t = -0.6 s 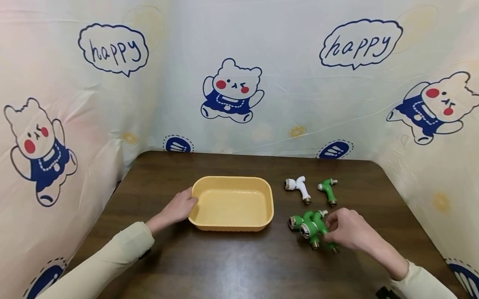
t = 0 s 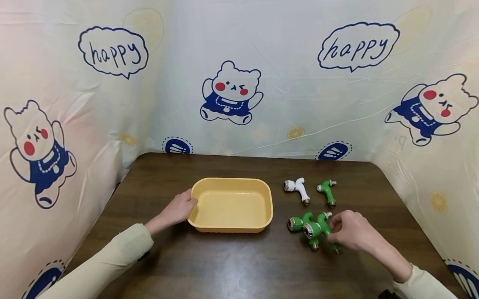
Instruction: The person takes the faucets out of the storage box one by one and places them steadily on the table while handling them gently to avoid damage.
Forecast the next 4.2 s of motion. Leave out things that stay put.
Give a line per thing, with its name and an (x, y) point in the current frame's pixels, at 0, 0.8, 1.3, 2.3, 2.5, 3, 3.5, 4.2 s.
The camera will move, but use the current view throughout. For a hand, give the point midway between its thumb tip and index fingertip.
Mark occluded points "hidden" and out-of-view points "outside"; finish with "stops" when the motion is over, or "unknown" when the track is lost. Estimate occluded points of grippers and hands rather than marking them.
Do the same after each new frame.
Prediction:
green faucet with silver-trimmed knob: (320, 229) (330, 229) (334, 228) (338, 226) stops
right hand: (323, 236) (330, 236) (333, 235) (338, 235) stops

